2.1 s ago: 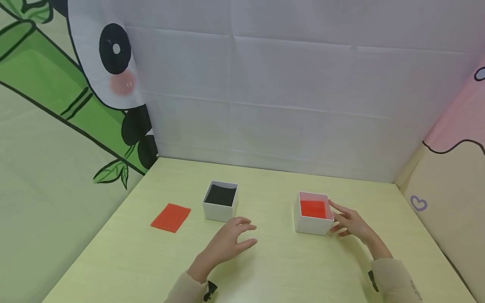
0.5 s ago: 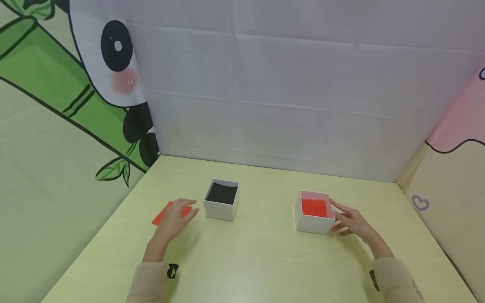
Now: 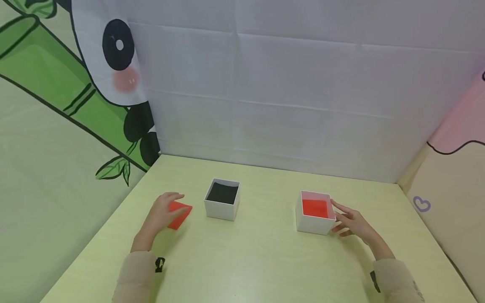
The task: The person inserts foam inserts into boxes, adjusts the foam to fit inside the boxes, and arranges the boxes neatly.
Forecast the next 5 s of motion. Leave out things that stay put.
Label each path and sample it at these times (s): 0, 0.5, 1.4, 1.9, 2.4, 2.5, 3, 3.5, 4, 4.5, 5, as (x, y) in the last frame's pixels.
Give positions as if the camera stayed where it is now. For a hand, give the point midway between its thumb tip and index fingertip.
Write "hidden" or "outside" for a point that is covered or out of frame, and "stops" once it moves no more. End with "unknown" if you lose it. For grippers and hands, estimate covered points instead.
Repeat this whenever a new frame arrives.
red square foam sheet: (174, 215) (174, 215) (174, 215) (175, 215) (175, 214) (175, 215) (174, 216) (173, 217) (172, 219) (174, 225) (178, 228)
left hand: (179, 202) (168, 204) (171, 211) (170, 213) (169, 214) (168, 213) (164, 207) (162, 208) (161, 211) (163, 216) (166, 219)

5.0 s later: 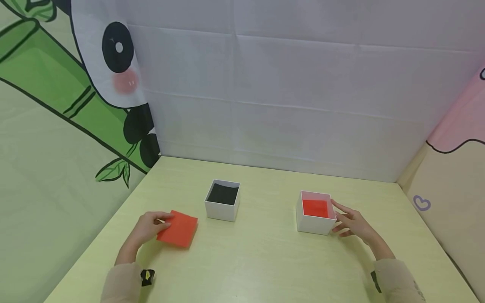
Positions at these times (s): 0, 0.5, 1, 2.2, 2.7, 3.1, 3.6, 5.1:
red square foam sheet: (178, 229) (185, 231) (193, 238) (228, 240) (250, 235) (268, 224) (286, 210) (317, 202)
left hand: (166, 221) (173, 222) (182, 227) (215, 231) (235, 228) (254, 216) (271, 202) (301, 196)

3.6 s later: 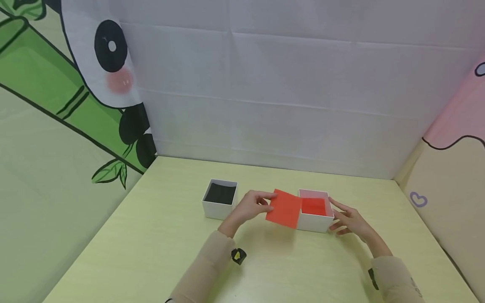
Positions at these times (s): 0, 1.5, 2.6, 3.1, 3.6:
red square foam sheet: (284, 209) (315, 200) (316, 203) (319, 205) hidden
left hand: (269, 201) (299, 194) (304, 204) (315, 202) unknown

